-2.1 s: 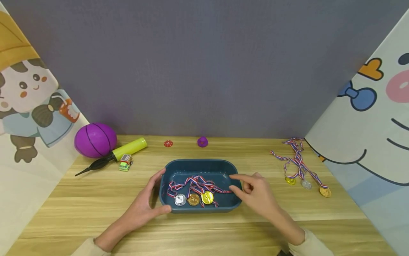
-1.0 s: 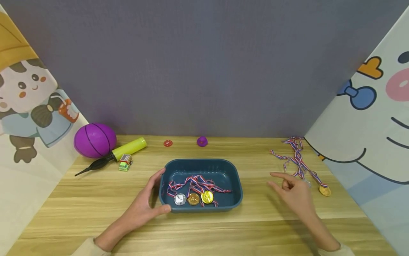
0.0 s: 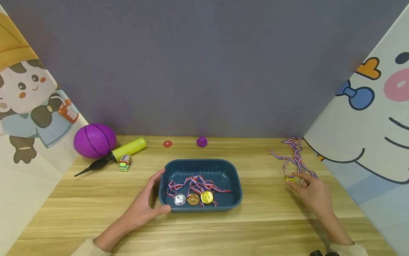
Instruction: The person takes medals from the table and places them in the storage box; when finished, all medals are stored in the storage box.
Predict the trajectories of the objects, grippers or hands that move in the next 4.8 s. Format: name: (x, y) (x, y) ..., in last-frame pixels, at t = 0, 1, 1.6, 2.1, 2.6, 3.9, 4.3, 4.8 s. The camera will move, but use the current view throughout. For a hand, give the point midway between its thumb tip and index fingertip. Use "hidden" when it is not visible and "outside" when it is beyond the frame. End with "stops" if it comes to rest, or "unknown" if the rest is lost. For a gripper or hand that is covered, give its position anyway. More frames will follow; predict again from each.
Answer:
gold medal with striped ribbon: (291, 179) (286, 180) (279, 183) (279, 183) (280, 181) (283, 159) (280, 155) (278, 148)
right hand: (293, 180) (291, 182) (287, 184) (284, 185) (281, 183) (287, 161) (282, 157) (280, 149)

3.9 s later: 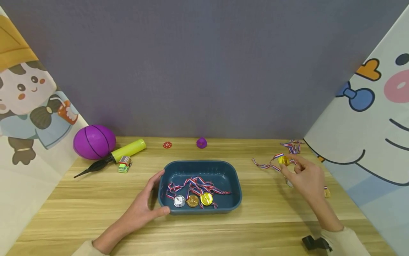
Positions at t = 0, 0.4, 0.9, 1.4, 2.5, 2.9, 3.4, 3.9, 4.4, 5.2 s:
gold medal with striped ribbon: (283, 161) (280, 157) (278, 150) (270, 144) (232, 177) (224, 189) (222, 193) (226, 197) stops
right hand: (287, 162) (282, 158) (280, 150) (272, 145) (231, 179) (224, 192) (221, 195) (224, 194) (237, 184) (262, 178)

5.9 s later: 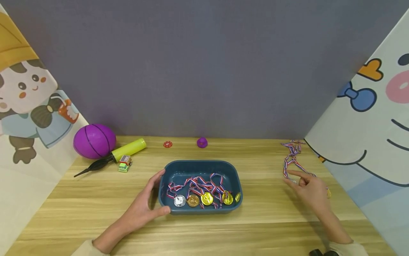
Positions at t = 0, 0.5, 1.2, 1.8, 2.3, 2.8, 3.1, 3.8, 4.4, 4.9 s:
silver medal with striped ribbon: hidden (292, 183) (288, 181) (296, 165) (301, 154) (301, 149) (296, 149) (290, 143) (288, 135) (263, 144)
right hand: (289, 178) (294, 185) (294, 184) (301, 168) (307, 156) (308, 151) (304, 152) (297, 145) (297, 138) (270, 147)

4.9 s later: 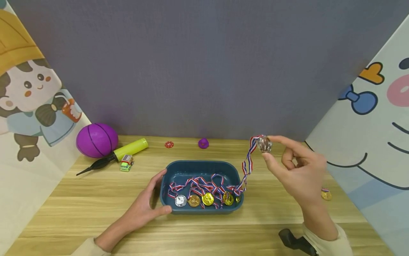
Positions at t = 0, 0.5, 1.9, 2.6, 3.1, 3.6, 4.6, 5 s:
silver medal with striped ribbon: (265, 145) (235, 171) (227, 198) (228, 202) stops
right hand: (272, 148) (238, 174) (231, 192) (243, 183) (266, 180) (290, 180) (329, 189) (332, 193)

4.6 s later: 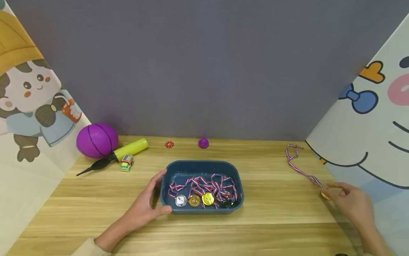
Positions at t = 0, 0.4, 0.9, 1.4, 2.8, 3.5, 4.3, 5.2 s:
bronze medal with striped ribbon: (327, 195) (325, 192) (326, 193) (325, 192) (315, 174) (310, 152) (309, 148) (302, 142)
right hand: (329, 188) (333, 193) (329, 194) (329, 193) (319, 176) (314, 154) (314, 151) (307, 145)

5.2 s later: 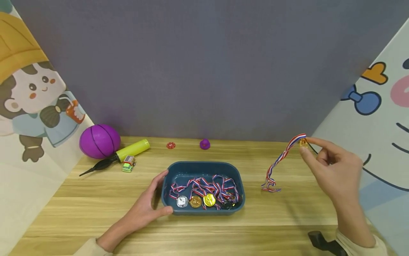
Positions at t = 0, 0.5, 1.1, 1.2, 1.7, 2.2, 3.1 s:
bronze medal with striped ribbon: (304, 143) (299, 135) (294, 109) (292, 104) (271, 108) (244, 145) (231, 189)
right hand: (308, 147) (303, 138) (298, 112) (296, 106) (274, 110) (246, 146) (229, 190)

